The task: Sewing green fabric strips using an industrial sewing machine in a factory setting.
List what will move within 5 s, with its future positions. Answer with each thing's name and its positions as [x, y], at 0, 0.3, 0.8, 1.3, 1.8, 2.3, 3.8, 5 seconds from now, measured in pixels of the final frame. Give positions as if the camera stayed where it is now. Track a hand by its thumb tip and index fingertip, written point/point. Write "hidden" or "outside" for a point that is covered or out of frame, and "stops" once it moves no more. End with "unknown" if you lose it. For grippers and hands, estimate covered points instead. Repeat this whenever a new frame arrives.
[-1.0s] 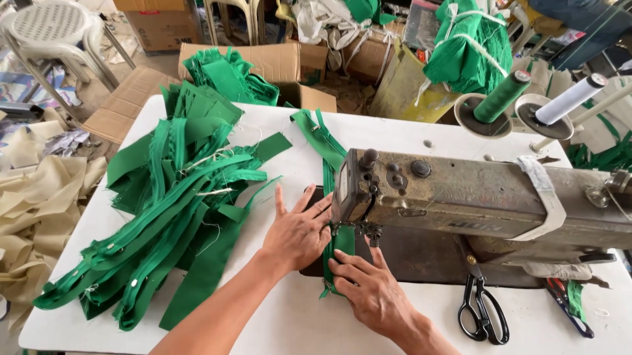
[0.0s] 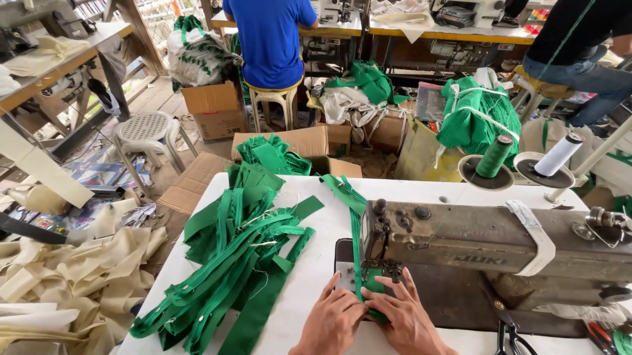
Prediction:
green fabric strip with zipper: [357, 242] [356, 240] [358, 241] [360, 245] [359, 238] [361, 222] [363, 203] [368, 198]
left hand: [363, 310]/[363, 310] [364, 309]/[366, 311] [361, 318]/[364, 318] [351, 320]/[362, 308] [362, 322]/[367, 313] [361, 297]/[363, 293] [360, 277]/[361, 277] [362, 292]/[363, 278]
right hand: [369, 313]/[359, 294] [371, 317]/[370, 304] [374, 320]/[370, 318] outside/[372, 321] outside/[371, 317] [377, 334]/[371, 301] [378, 309]/[376, 283] [383, 307]/[377, 277]

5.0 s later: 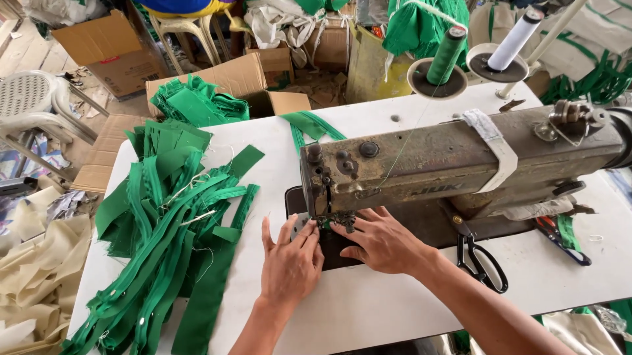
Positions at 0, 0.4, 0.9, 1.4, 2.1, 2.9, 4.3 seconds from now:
green fabric strip with zipper: [306, 138] [321, 135] [317, 135] [314, 139] [309, 138] [307, 139] [301, 140]
left hand: [318, 244]/[317, 229] [310, 242]/[314, 231] [310, 238]/[310, 229] [306, 232]/[310, 232] [307, 230]/[311, 216] [299, 226]/[303, 208] [307, 279]/[308, 259]
right hand: [343, 253]/[333, 223] [333, 275]/[331, 229] [336, 270]/[329, 229] [330, 287]/[330, 231] [328, 269]/[327, 223] [494, 240]/[523, 209] [493, 252]/[528, 215]

